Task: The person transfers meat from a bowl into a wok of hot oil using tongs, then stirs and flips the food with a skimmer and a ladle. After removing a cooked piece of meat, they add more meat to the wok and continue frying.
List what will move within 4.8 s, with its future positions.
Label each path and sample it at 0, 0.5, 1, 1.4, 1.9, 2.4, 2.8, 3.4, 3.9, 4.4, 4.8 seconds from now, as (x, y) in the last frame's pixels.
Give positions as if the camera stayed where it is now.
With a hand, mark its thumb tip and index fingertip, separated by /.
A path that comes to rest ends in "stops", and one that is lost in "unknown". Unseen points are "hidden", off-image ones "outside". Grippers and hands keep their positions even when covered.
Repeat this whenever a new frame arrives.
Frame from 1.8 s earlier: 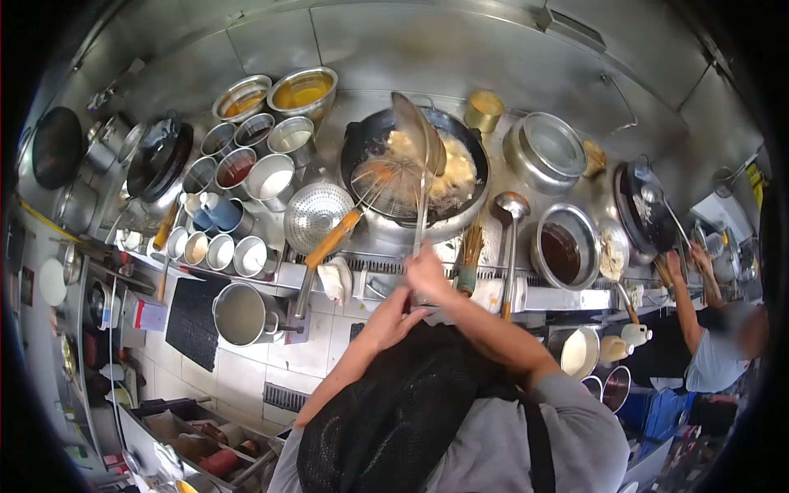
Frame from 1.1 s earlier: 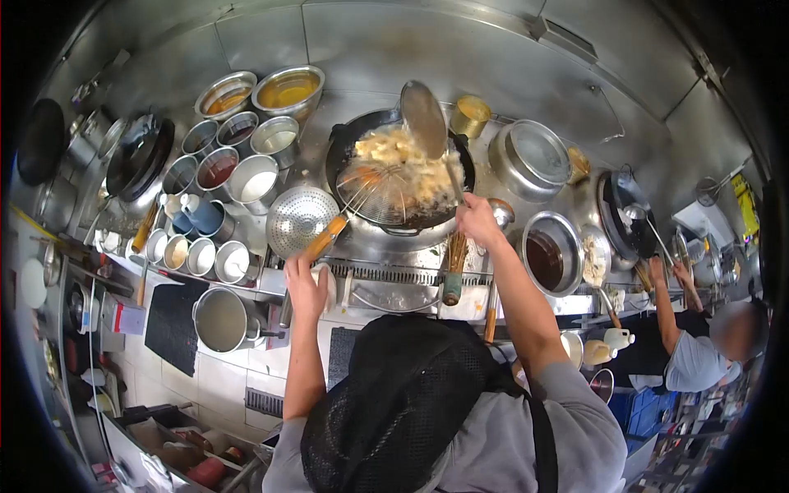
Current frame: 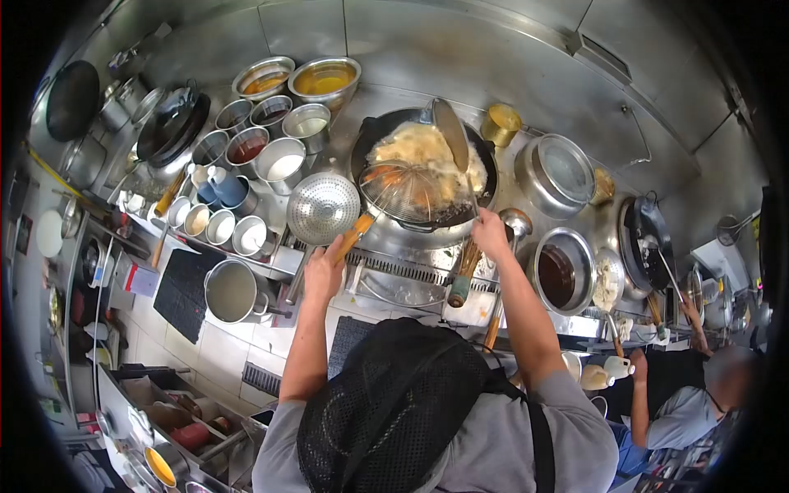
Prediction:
fine mesh strainer with metal handle: (450, 134) (430, 145) (405, 124) (386, 131) (433, 160) (437, 135) (425, 132) (445, 146) (427, 149) (404, 126) (416, 125)
batch of pale battered meat pieces: (422, 152) (412, 152) (418, 160) (425, 155) (424, 157) (428, 159) (419, 163) (413, 161) (417, 159) (402, 163) (393, 166)
right hand: (476, 219)/(473, 207) (477, 230)/(472, 214) (468, 218)/(462, 205) (461, 216)/(455, 202) (491, 255)/(485, 238) (484, 212)/(479, 202) (483, 198)/(477, 195) (485, 222)/(482, 220) (476, 228)/(473, 218) (468, 206)/(464, 200) (481, 213)/(476, 200)

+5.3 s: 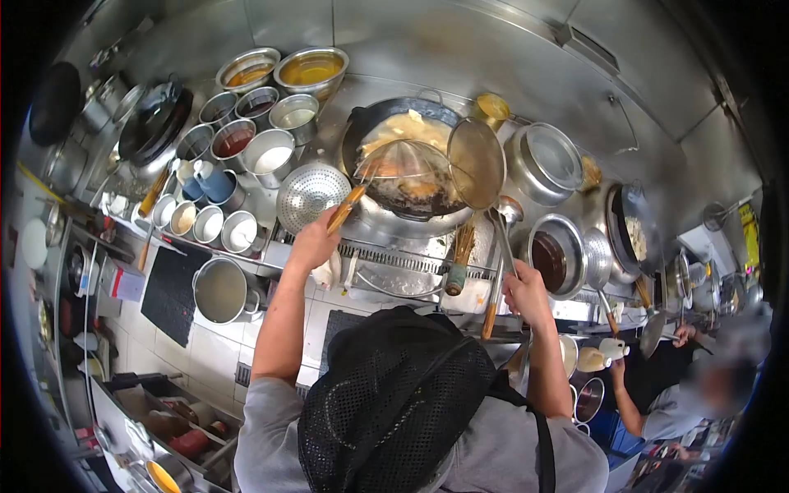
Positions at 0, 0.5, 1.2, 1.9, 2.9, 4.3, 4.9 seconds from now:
wire spider skimmer with wooden handle: (402, 170) (406, 157) (405, 164) (416, 160) (430, 161) (366, 235) (226, 403)
fine mesh strainer with metal handle: (476, 163) (461, 166) (465, 134) (549, 181) (560, 254) stops
long browned slab of meat: hidden (402, 165) (429, 148) (434, 139) (442, 135) (326, 239) (205, 439)
square golden chunk of meat: hidden (428, 181) (429, 177) (439, 173) (456, 165) (353, 273) (242, 425)
left hand: (335, 232)/(334, 205) (354, 223)/(351, 215) (379, 242)/(393, 235) (390, 260)/(405, 246) (419, 259)/(427, 253) outside outside
right hand: (508, 276)/(502, 274) (469, 255)/(471, 257) (481, 244)/(479, 244) (522, 273)/(519, 278) (425, 233)/(410, 236) (458, 291)/(439, 278) (327, 381)/(320, 377)

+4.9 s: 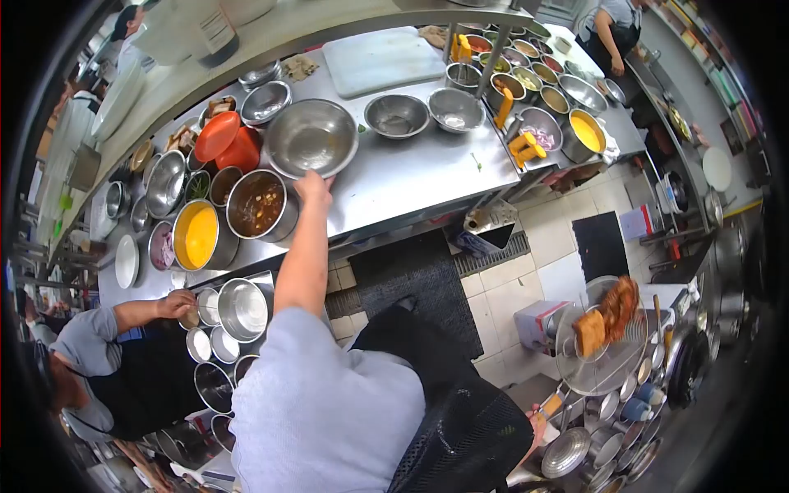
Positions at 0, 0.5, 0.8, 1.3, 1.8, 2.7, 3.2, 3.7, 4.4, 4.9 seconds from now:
wire spider skimmer with wooden handle: (602, 336) (467, 154) (374, 124) (309, 109) (315, 119) (496, 129) (673, 326) outside outside outside
long browned slab of meat: (620, 307) (440, 118) (342, 118) (291, 125) (299, 153) (292, 154) hidden hidden hidden hidden
square golden chunk of meat: (589, 332) (450, 164) (363, 140) (313, 151) (331, 151) (320, 141) hidden hidden hidden hidden
large steel mixing bowl: (311, 139) (367, 158) (341, 150) (326, 147) (322, 136) (311, 140) (311, 140) hidden hidden hidden
left hand: (311, 164)/(307, 163) (352, 179)/(345, 181) (329, 169)/(322, 170) (319, 169)/(314, 171) (316, 165)/(309, 169) (397, 210)/(393, 214) (564, 352)/(566, 344) (557, 454)/(573, 453) (528, 481)/(543, 488) outside
right hand: (540, 413)/(539, 403) (497, 280)/(492, 271) (431, 207)/(433, 210) (390, 173)/(398, 165) (417, 183)/(416, 167) (478, 245)/(473, 235) (571, 362)/(584, 356) outside outside outside

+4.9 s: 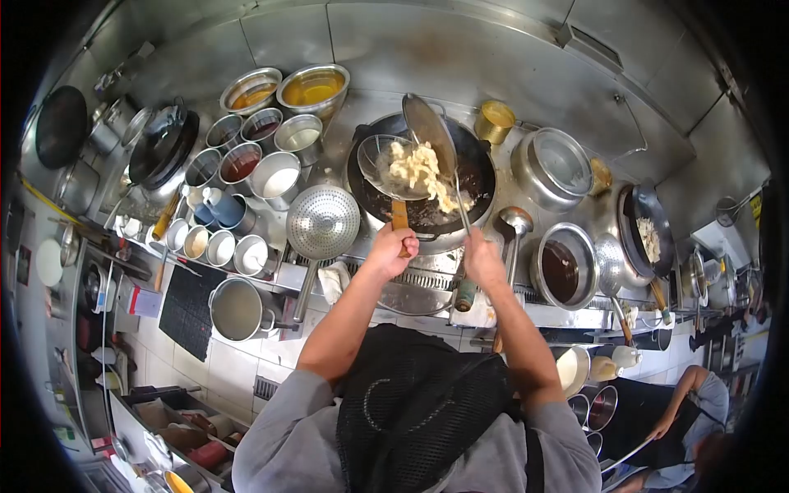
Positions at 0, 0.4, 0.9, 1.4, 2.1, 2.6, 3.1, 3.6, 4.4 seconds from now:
wire spider skimmer with wooden handle: (394, 165) (397, 167) (395, 164) (389, 172) (384, 166) (381, 160) (381, 157) (364, 152) (405, 166)
fine mesh strainer with metal handle: (429, 136) (427, 112) (391, 147) (409, 132) (422, 134) (416, 146) (429, 130) (486, 140) (434, 115)
batch of pale battered meat pieces: (418, 168) (398, 169) (388, 159) (395, 167) (401, 169) (395, 162) (411, 167) (430, 173) (405, 165)
left hand: (413, 230)/(408, 223) (405, 228)/(404, 224) (412, 237)/(407, 229) (402, 248)/(393, 238) (392, 248)/(385, 235) (390, 248)/(383, 228) (386, 249)/(377, 224) (364, 244)/(350, 213) (408, 235)/(404, 227)
right hand: (466, 238)/(470, 233) (460, 239)/(465, 226) (446, 239)/(448, 234) (456, 228)/(460, 225) (456, 229)/(461, 227) (448, 240)/(451, 239) (457, 229)/(461, 230) (497, 225)/(501, 223) (482, 230)/(486, 230)

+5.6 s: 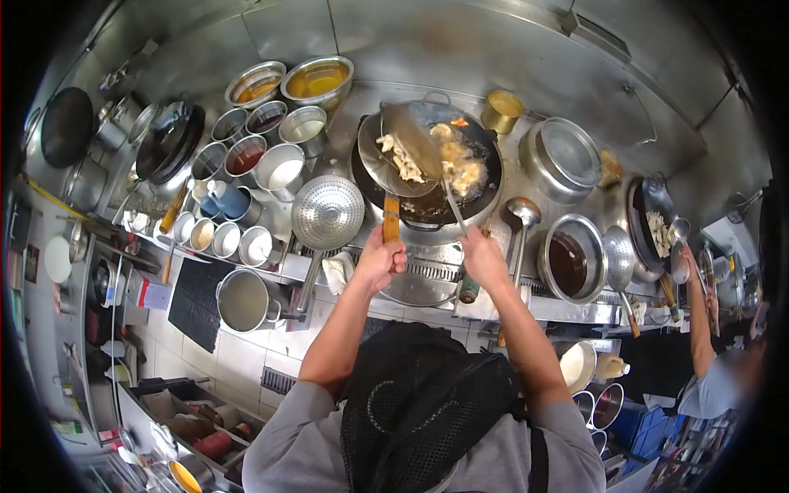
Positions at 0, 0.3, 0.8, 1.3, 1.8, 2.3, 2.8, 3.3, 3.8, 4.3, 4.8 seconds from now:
wire spider skimmer with wooden handle: (398, 154) (397, 149) (380, 134) (412, 136) (405, 162) (406, 161) (397, 152) (393, 142) (378, 123) (375, 133) (354, 129)
fine mesh strainer with metal handle: (412, 141) (429, 129) (496, 136) (451, 152) (419, 137) (403, 130) (429, 118) (480, 118) (465, 144) (424, 145) (461, 133)
batch of pale battered meat pieces: (402, 158) (407, 156) (440, 162) (426, 152) (413, 168) (410, 162) (415, 162) (421, 154) (424, 160) (403, 168) (413, 184)
left hand: (403, 241)/(396, 221) (396, 245)/(384, 218) (371, 232)/(359, 202) (384, 220)/(376, 195) (415, 226)/(410, 219) (405, 234)/(401, 225) (391, 238)/(388, 222) (368, 236)/(361, 206) (357, 226)/(349, 195) (362, 218)/(351, 194) (354, 228)/(337, 204)
right hand: (466, 232)/(471, 232) (470, 236)/(476, 236) (514, 215)/(519, 218) (469, 223)/(470, 231) (465, 231)/(470, 232) (459, 226)/(466, 229) (474, 226)/(478, 225) (510, 214)/(515, 213) (490, 201)/(492, 208) (473, 226)/(478, 231) (505, 234)/(510, 234)

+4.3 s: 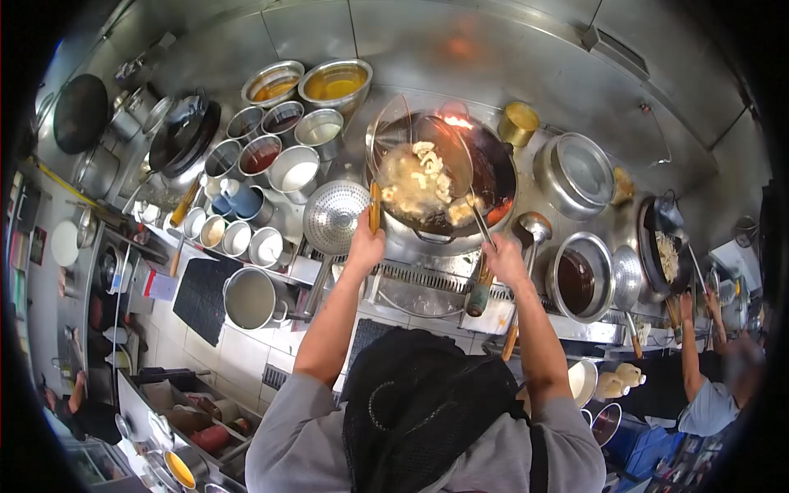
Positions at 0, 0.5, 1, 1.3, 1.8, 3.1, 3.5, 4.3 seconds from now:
wire spider skimmer with wooden handle: (392, 142) (371, 137) (418, 169) (423, 165) (419, 169) (407, 166) (400, 169) (390, 138)
fine mesh strainer with metal handle: (440, 157) (478, 147) (477, 194) (452, 155) (480, 114) (419, 147) (415, 156) (506, 134)
batch of pale battered meat pieces: (418, 179) (427, 196) (431, 195) (440, 185) (432, 172) (412, 168) (408, 176) (446, 177)
left hand: (375, 227)/(365, 202) (366, 237)/(350, 212) (401, 254)/(387, 226) (436, 244)/(432, 232) (421, 239)/(417, 230) (406, 243)/(402, 231) (402, 252)/(397, 234) (377, 248)/(365, 214)
right hand: (485, 241)/(489, 246) (516, 252)/(521, 252) (471, 253)/(470, 260) (467, 245)/(473, 249) (494, 252)/(500, 257) (464, 245)/(469, 247) (457, 244)/(463, 245) (522, 216)/(528, 218)

